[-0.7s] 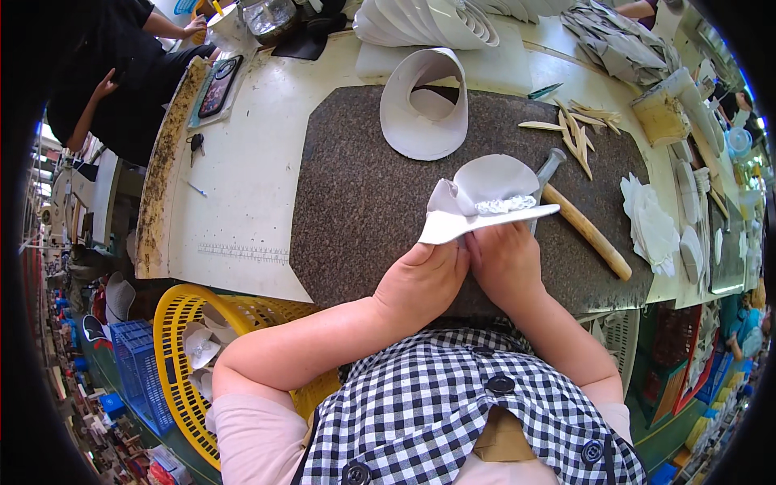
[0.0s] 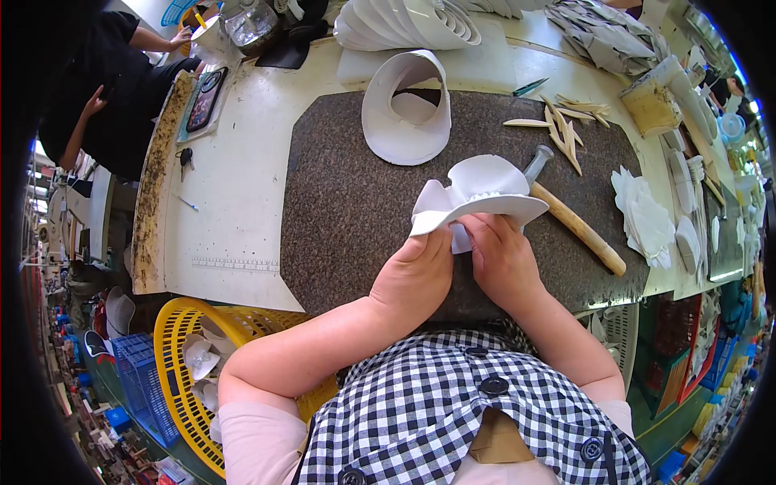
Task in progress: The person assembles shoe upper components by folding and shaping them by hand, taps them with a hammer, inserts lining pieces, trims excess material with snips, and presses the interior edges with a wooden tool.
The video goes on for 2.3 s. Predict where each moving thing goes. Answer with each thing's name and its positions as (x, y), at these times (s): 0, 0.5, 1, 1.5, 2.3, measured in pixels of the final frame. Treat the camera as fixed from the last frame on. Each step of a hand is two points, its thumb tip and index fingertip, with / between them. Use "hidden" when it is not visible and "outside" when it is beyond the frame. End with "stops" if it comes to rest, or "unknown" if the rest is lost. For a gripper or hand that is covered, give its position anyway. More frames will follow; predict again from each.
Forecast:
white shoe upper: (479, 199) (451, 191) (407, 198) (406, 199) (419, 204)
left hand: (433, 263)/(434, 231) (427, 266)/(428, 241) (407, 282)/(408, 258) (409, 281)/(406, 253) (413, 286)/(412, 255)
right hand: (474, 239)/(463, 215) (464, 247)/(453, 215) (426, 235)/(429, 234) (426, 238)/(423, 225) (432, 240)/(424, 226)

